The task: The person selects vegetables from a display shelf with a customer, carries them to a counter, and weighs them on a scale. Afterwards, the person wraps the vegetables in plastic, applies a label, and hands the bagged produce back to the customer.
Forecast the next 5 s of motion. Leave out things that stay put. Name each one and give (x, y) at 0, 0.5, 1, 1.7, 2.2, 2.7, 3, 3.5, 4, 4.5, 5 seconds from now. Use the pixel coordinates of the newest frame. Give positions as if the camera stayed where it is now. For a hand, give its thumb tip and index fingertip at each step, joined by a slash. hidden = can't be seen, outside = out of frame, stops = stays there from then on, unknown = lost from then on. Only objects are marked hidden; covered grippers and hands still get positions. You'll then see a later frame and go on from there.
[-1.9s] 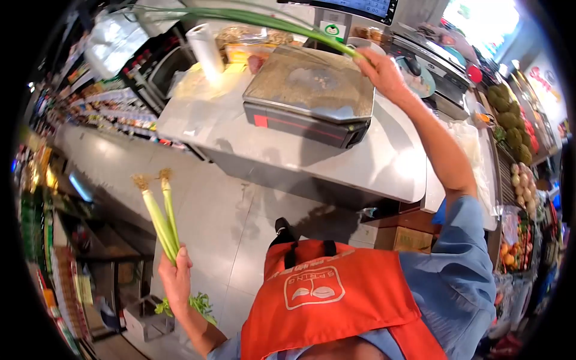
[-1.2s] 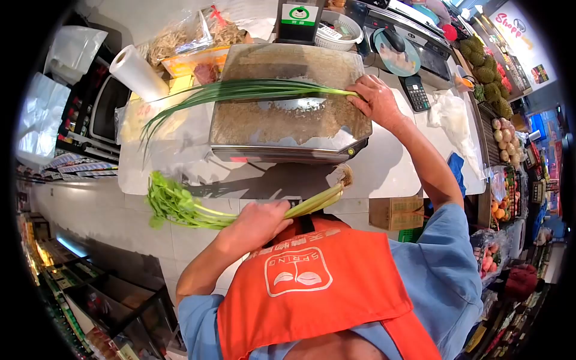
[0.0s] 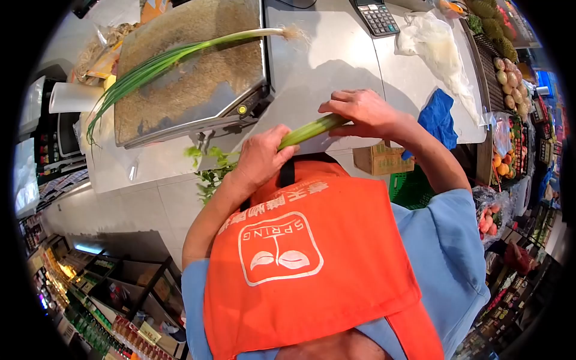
leafy celery bunch: (284, 144) (326, 111) (354, 81) (342, 83) stops
left hand: (295, 149)/(288, 138) (312, 126)/(314, 112) (349, 91)/(349, 80) (336, 170)/(338, 151) (198, 192)/(194, 186) (136, 175)/(126, 184) (141, 173)/(128, 183) (145, 163)/(136, 175) (144, 169)/(132, 180) stops
right hand: (334, 134)/(329, 113) (400, 91)/(404, 81) (416, 87)/(422, 79) unknown

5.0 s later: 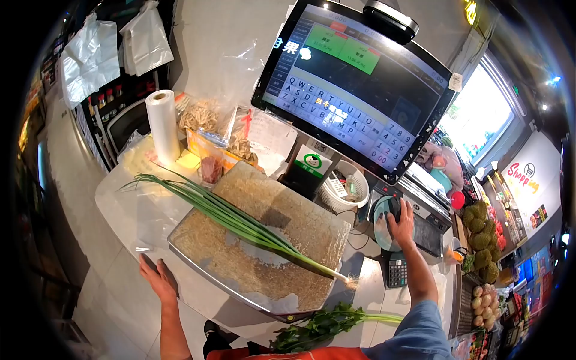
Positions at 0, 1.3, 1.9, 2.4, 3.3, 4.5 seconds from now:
green onion bunch: (240, 225) (240, 225) (240, 225) (240, 225) (240, 225) (268, 230)
left hand: (157, 262)/(141, 254) (157, 261)/(141, 253) (157, 261)/(141, 253) (157, 262)/(141, 253) (159, 259)/(141, 252) (250, 237)/(254, 228)
right hand: (390, 216)/(403, 199) (392, 214)/(397, 200) (391, 213)/(397, 200) (392, 213)/(396, 200) (404, 273)/(405, 264) (300, 327)/(305, 326)

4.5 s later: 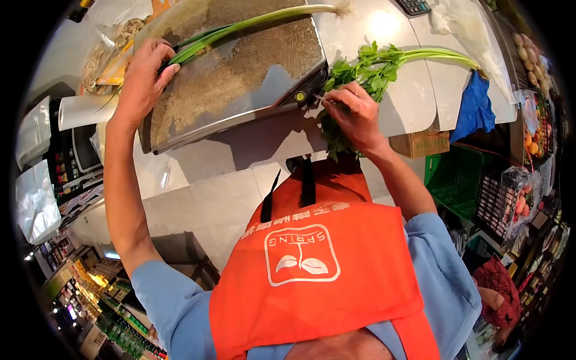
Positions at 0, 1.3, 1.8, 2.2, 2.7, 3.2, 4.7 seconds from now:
green onion bunch: (205, 41) (132, 77) (117, 225) (104, 194) (81, 179) stops
leafy celery bunch: (392, 59) (392, 59) (392, 59) (392, 59) (392, 59) (392, 59) (181, 49)
white barcode label: (318, 97) (396, 84) (387, 43) (371, 54) (396, 39) (480, 44) outside
left hand: (175, 66)/(169, 56) (134, 93)/(124, 76) (128, 214)/(118, 218) (126, 175)/(120, 177) (123, 177)/(115, 159) (405, 112)/(411, 76) (130, 100)/(125, 78)
right hand: (328, 103)/(332, 98) (401, 99)/(391, 91) (422, 77)/(386, 55) (396, 74)/(370, 60) (390, 78)/(397, 56) (447, 68)/(472, 45) (285, 10)/outside

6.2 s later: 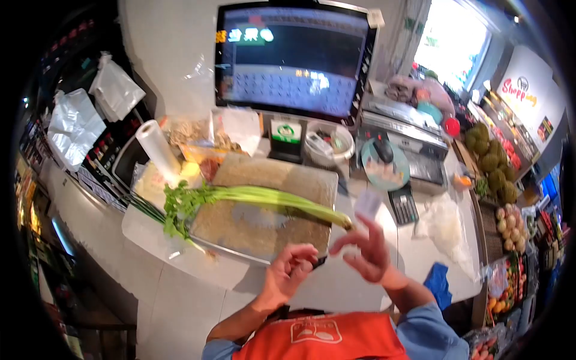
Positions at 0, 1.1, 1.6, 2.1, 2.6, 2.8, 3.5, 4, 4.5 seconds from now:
white barcode label: (367, 204) (385, 132) (381, 132) (379, 133) (389, 132) (388, 134) (379, 138) stops
left hand: (309, 263)/(311, 249) (237, 270)/(238, 269) stops
right hand: (347, 258)/(357, 211) (378, 154)/(386, 136) (377, 155)/(382, 137) (377, 155)/(380, 138) (380, 154)/(389, 137) (381, 156)/(388, 138) (378, 158)/(381, 142) stops

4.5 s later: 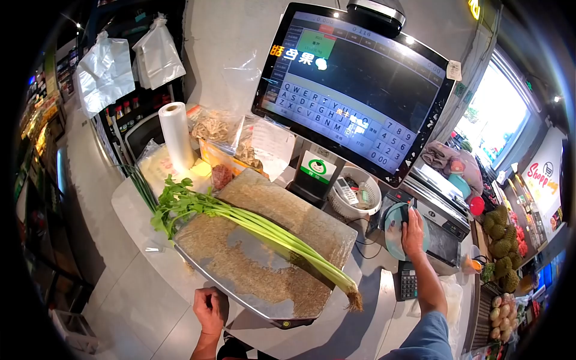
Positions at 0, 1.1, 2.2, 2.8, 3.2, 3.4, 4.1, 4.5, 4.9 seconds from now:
green onion bunch: (145, 193) (145, 193) (145, 193) (145, 193) (145, 193) (145, 193) (149, 200) (147, 219) (109, 203)
white barcode label: (411, 202) (410, 202) hidden (416, 290) (403, 303) (380, 309) (379, 328) (388, 318) (401, 326)
left hand: (214, 294)/(215, 295) (214, 294)/(214, 295) (212, 293)/(213, 293) (216, 294)/(213, 294) (216, 295)/(215, 292) (216, 294)/(216, 292) (141, 200)/(151, 193) (141, 222)/(147, 218) (102, 209)/(106, 201)
right hand: (407, 225)/(411, 208) (406, 224)/(410, 207) (413, 250)/(426, 235) (395, 309)/(413, 295) (376, 318)/(394, 307) (358, 323)/(376, 314) (364, 333)/(374, 329) (368, 328)/(379, 324) (383, 333)/(392, 328)

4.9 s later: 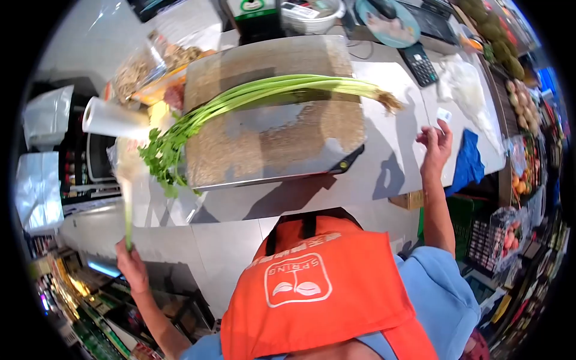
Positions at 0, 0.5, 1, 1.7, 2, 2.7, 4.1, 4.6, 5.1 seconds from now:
green onion bunch: (129, 236) (253, 96) (209, 113) (132, 226) (98, 222) (99, 236) (387, 311) (459, 252) (501, 201)
leafy celery bunch: (252, 92) (252, 92) (235, 103) (173, 195) (139, 196) (140, 214) (335, 268) (422, 236) (461, 205)
white barcode label: (444, 115) (452, 107) (433, 86) (92, 175) (63, 211) (69, 219) (363, 295) (478, 229) (509, 182)
clear plastic bag: (39, 191) (39, 191) (39, 191) (39, 191) (39, 191) (39, 195) (284, 240) (473, 171) (504, 127)
left hand: (132, 247)/(126, 237) (263, 107)/(275, 86) (265, 104)/(267, 86) (129, 242)/(125, 223) (74, 214)/(66, 212) (53, 214)/(52, 214) (323, 241)/(307, 232) (522, 133)/(517, 135) (549, 126)/(546, 132)
right hand: (432, 129)/(437, 120) (441, 126)/(444, 114) (398, 133)/(413, 90) (137, 191)/(90, 185) (78, 212)/(58, 219) (83, 228)/(65, 226) (400, 292)/(385, 295) (476, 246)/(483, 228) (506, 189)/(511, 178)

